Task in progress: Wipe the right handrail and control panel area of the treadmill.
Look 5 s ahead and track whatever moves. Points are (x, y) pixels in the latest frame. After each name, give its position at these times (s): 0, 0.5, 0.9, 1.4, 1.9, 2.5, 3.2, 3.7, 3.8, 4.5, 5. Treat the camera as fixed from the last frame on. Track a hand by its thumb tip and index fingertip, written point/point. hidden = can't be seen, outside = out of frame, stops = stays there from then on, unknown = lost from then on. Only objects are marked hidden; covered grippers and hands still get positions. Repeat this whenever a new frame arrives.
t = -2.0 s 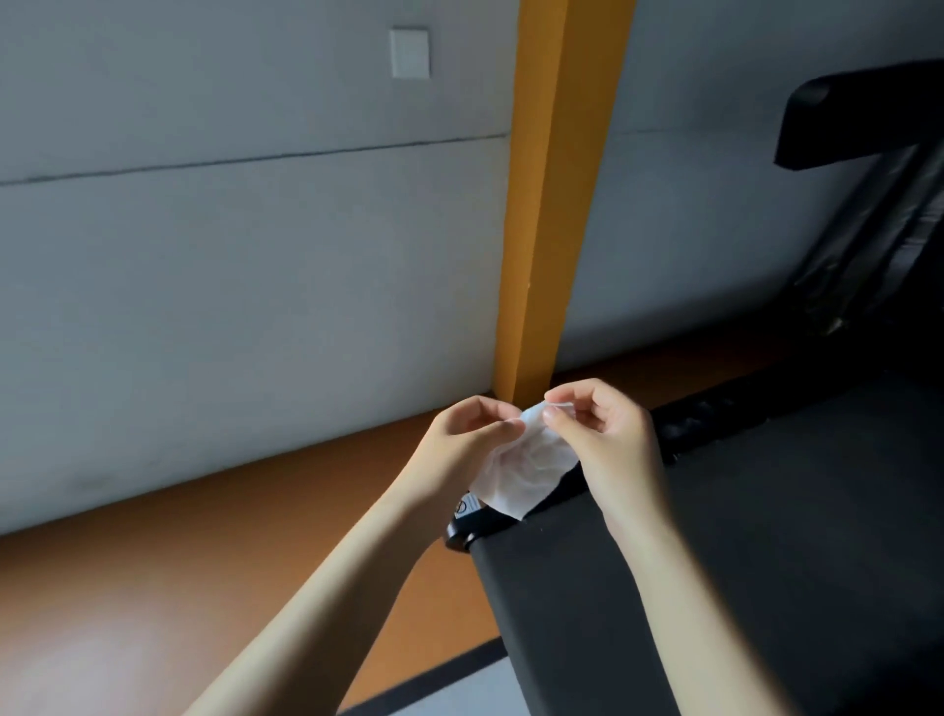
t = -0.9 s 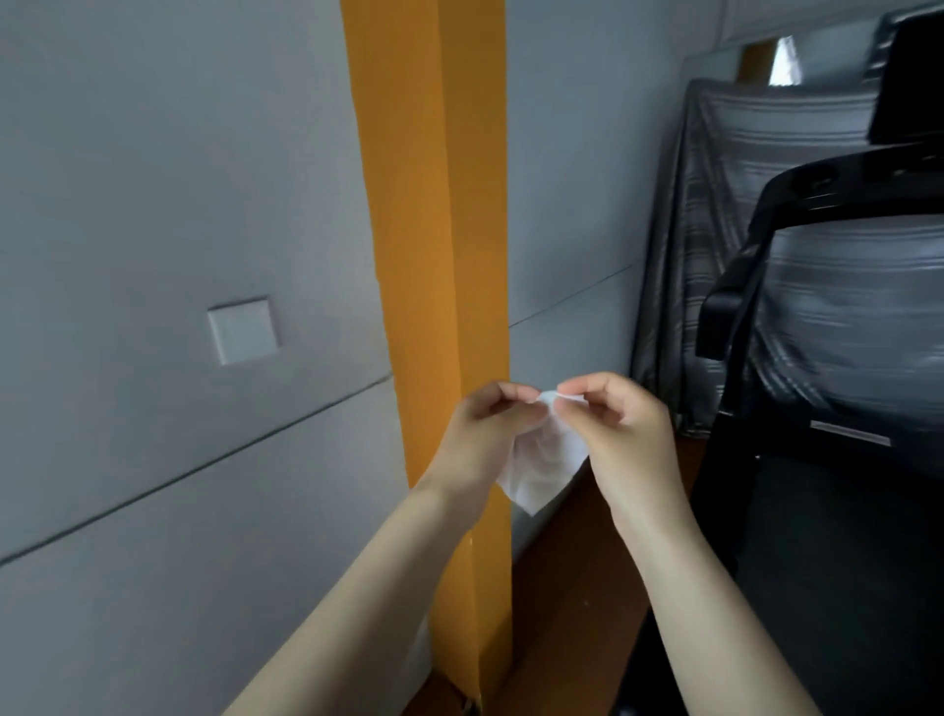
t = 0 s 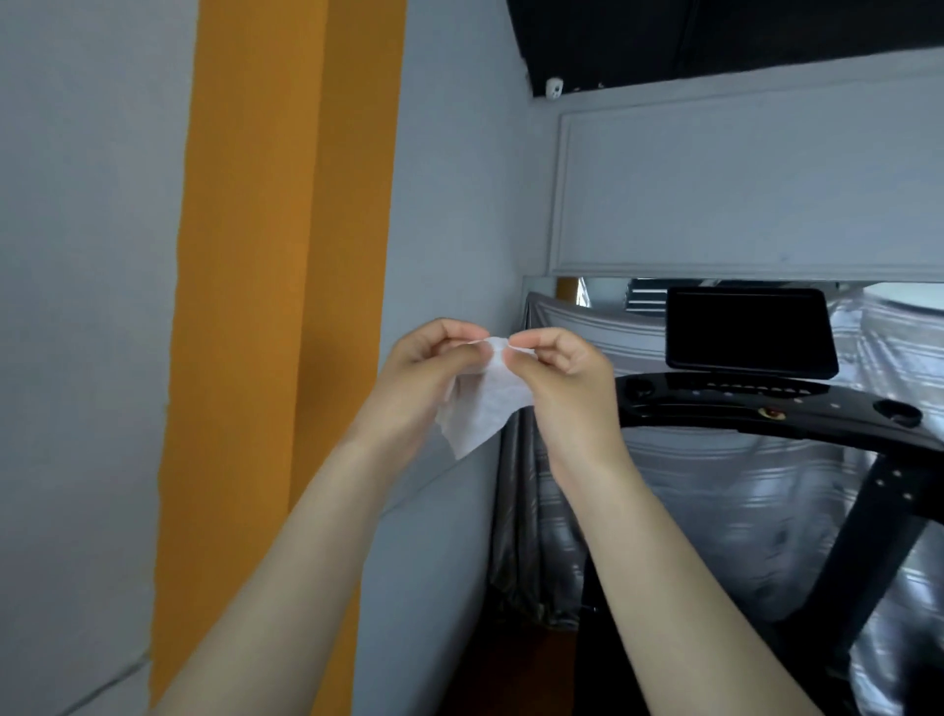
white cleaning wipe: (484, 399) (488, 303) (519, 292) (498, 346) (508, 409) (553, 418) (583, 423) (593, 421) stops
left hand: (493, 345)/(493, 340) (480, 265)/(477, 258) (520, 249)/(523, 244) (510, 322)/(508, 313) (519, 363)/(513, 382) (543, 384)/(544, 390) (567, 402)/(569, 398) (576, 406)/(573, 404) (578, 410)/(576, 407) (586, 411)/(574, 411) (598, 412)/(594, 412)
right hand: (505, 356)/(510, 344) (496, 273)/(501, 262) (531, 261)/(533, 250) (521, 324)/(521, 319) (526, 381)/(528, 376) (569, 406)/(571, 395) (609, 418)/(606, 412) (616, 413)/(606, 407) (616, 414)/(606, 409) (604, 406)/(601, 402) (604, 409)/(603, 404)

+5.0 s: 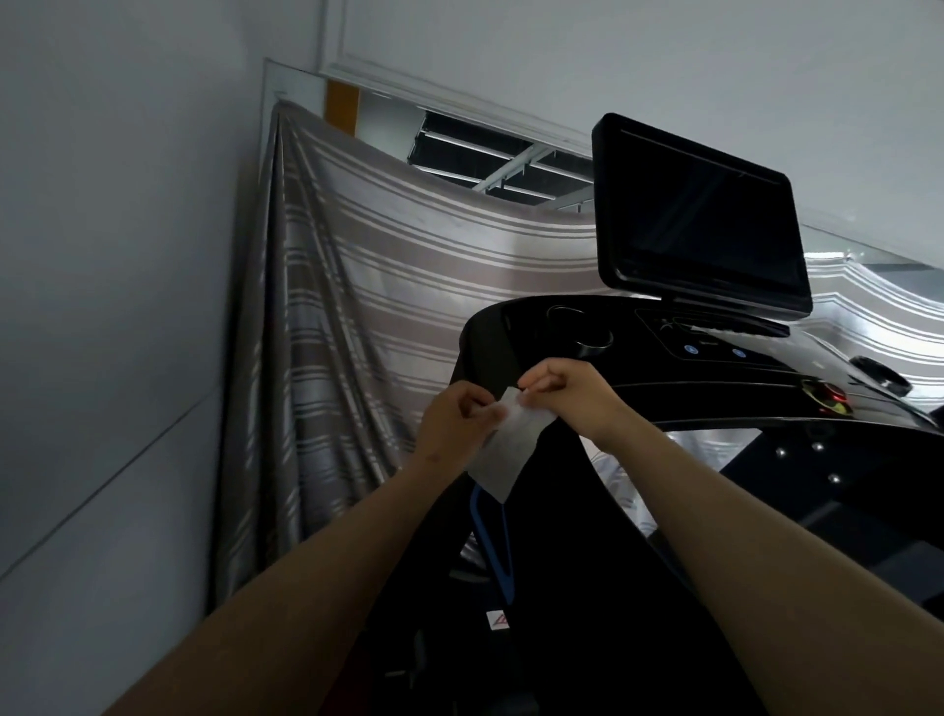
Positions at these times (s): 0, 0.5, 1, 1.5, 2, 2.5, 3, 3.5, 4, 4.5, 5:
white cleaning wipe: (509, 443) (558, 452) (601, 484) (566, 449) (532, 429) (518, 418) (534, 443) (527, 416) (540, 452) (534, 442) (535, 475)
left hand: (504, 408)/(493, 408) (517, 411)/(508, 393) (619, 481)/(600, 471) (570, 456)/(544, 410) (576, 429)/(560, 380) (560, 417)/(553, 379) (571, 453)/(568, 408) (565, 415)/(551, 376) (556, 461)/(540, 418) (553, 440)/(514, 403) (555, 468)/(508, 434)
right hand: (520, 403)/(522, 391) (613, 423)/(593, 415) (588, 434)/(580, 440) (595, 444)/(577, 439) (586, 438)/(552, 416) (563, 437)/(573, 410) (572, 474)/(563, 462) (570, 478)/(579, 445) (569, 468)/(579, 457) (564, 461)/(576, 453) (562, 478)/(570, 453)

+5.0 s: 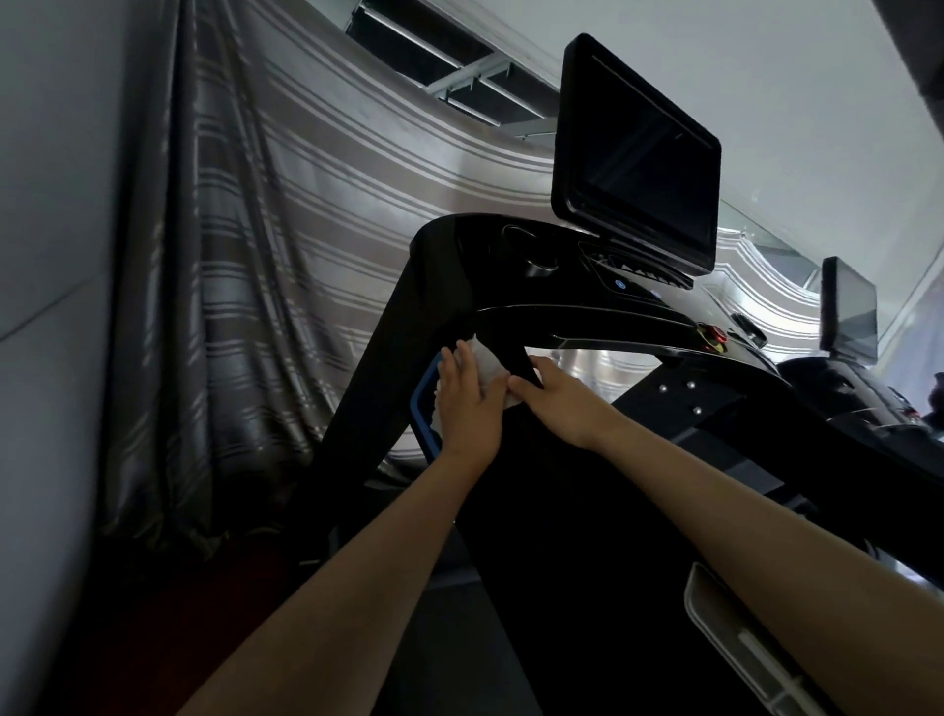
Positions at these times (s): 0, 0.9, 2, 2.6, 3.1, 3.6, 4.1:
white cleaning wipe: (481, 373) (439, 397) hidden (485, 366) (494, 345) (510, 387) (509, 388)
left hand: (500, 368)/(459, 336) (431, 410)/(430, 404) unknown
right hand: (508, 374)/(514, 356) (509, 375)/(517, 356) (508, 376)/(503, 356) (530, 383)/(519, 403) (548, 406)/(531, 435) (589, 391)/(572, 423) (586, 429)/(565, 438)

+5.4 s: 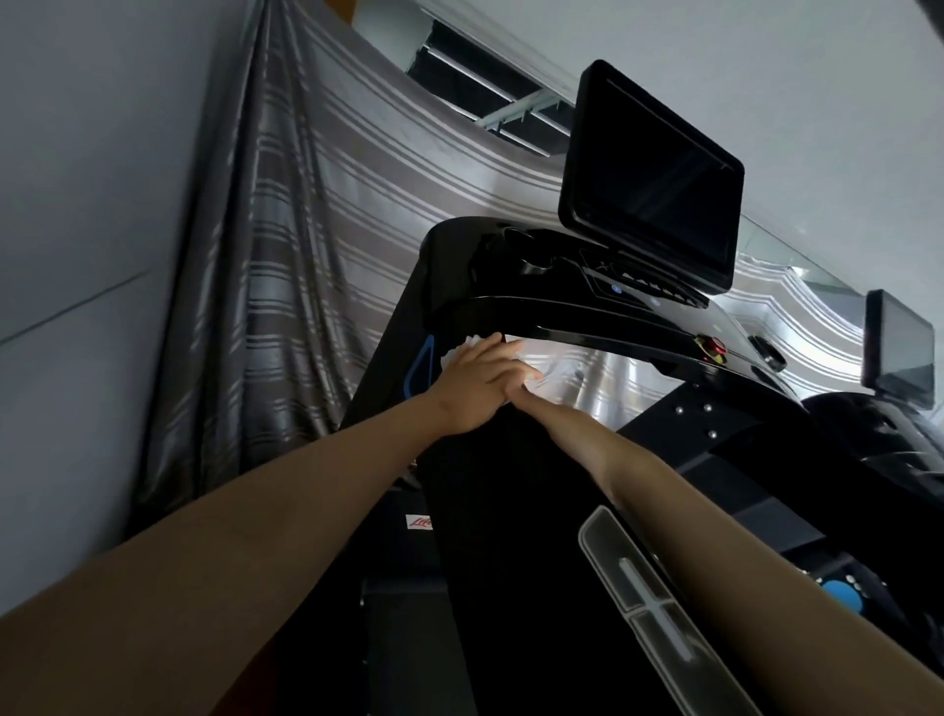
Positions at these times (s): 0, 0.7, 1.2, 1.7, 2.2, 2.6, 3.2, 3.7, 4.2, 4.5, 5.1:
white cleaning wipe: (469, 356) (479, 398) (479, 373) (446, 451) (442, 437) (499, 384) (519, 422) (508, 394) (526, 436) (523, 427) (544, 469)
left hand: (508, 375)/(529, 365) (513, 396)/(531, 384) (505, 371)/(521, 357) (441, 420)/(425, 402) (464, 442)/(443, 409) (516, 377)/(534, 354) (553, 426)/(550, 440) (540, 401)/(531, 416) (565, 443)/(569, 448) (556, 425)/(565, 437) (605, 483)/(616, 490)
right hand: (506, 388)/(492, 420) (510, 431)/(484, 430) (517, 422)/(487, 453) (521, 423)/(494, 450) (519, 424)/(492, 455) (522, 410)/(494, 444) (561, 391)/(533, 461) (572, 423)/(552, 456) (588, 416)/(545, 442) (589, 431)/(542, 456) (611, 485)/(574, 528)

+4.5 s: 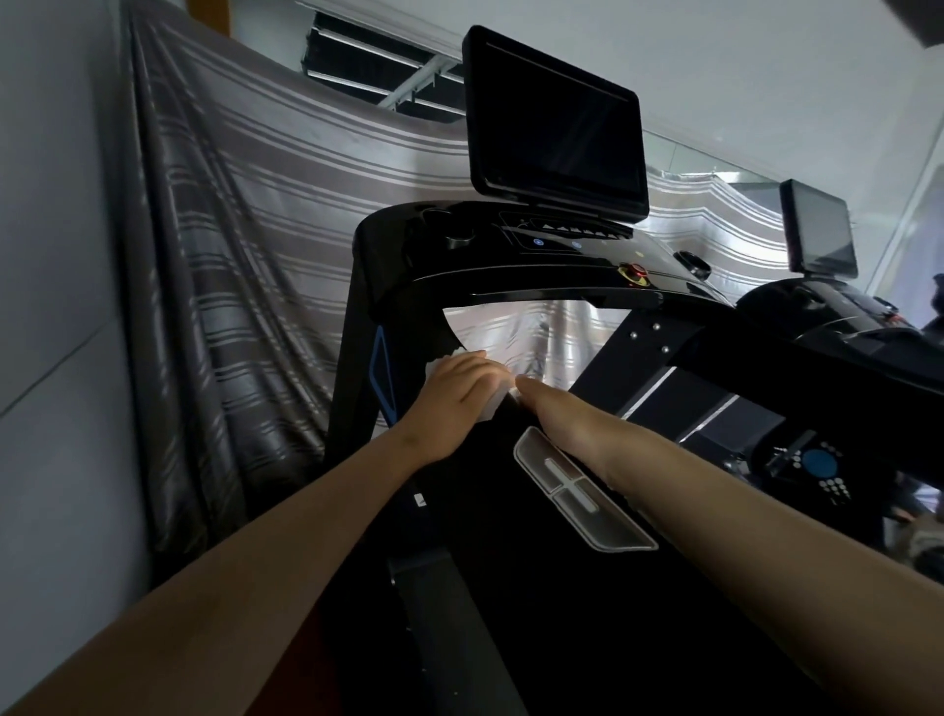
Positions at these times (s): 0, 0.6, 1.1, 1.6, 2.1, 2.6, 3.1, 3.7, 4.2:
white cleaning wipe: (469, 384) (488, 413) (471, 427) (458, 472) (484, 543) (504, 488) (545, 476) (561, 497) (543, 469)
left hand: (492, 375)/(508, 383) (531, 409)/(553, 414) (485, 413)/(487, 375) (457, 457)/(430, 421) (493, 524)/(457, 475) (524, 488)/(516, 422) (585, 475)/(601, 484) (618, 497)/(622, 491) (576, 461)/(604, 448)
right hand: (516, 373)/(488, 403) (537, 410)/(520, 451) (511, 424)/(514, 470) (496, 426)/(505, 455) (509, 426)/(519, 479) (526, 415)/(518, 470) (590, 426)/(564, 476) (598, 432)/(581, 538) (622, 430)/(551, 477)

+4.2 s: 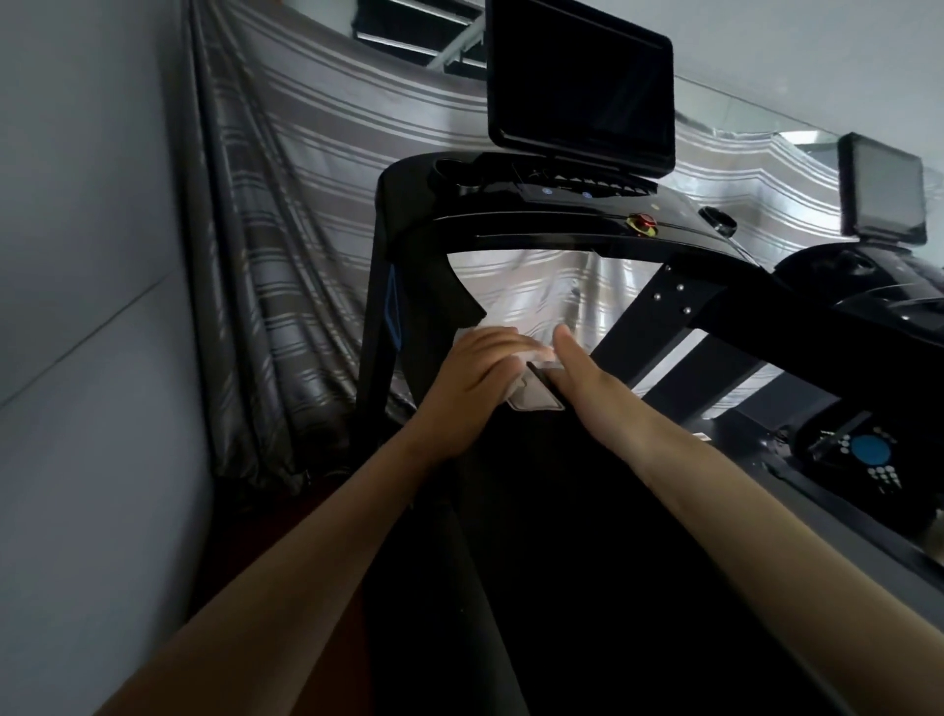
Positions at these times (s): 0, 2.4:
white cleaning wipe: (493, 359) (496, 449)
left hand: (517, 351)/(548, 347) (541, 475)/(490, 418)
right hand: (542, 314)/(505, 372) (542, 352)/(523, 387)

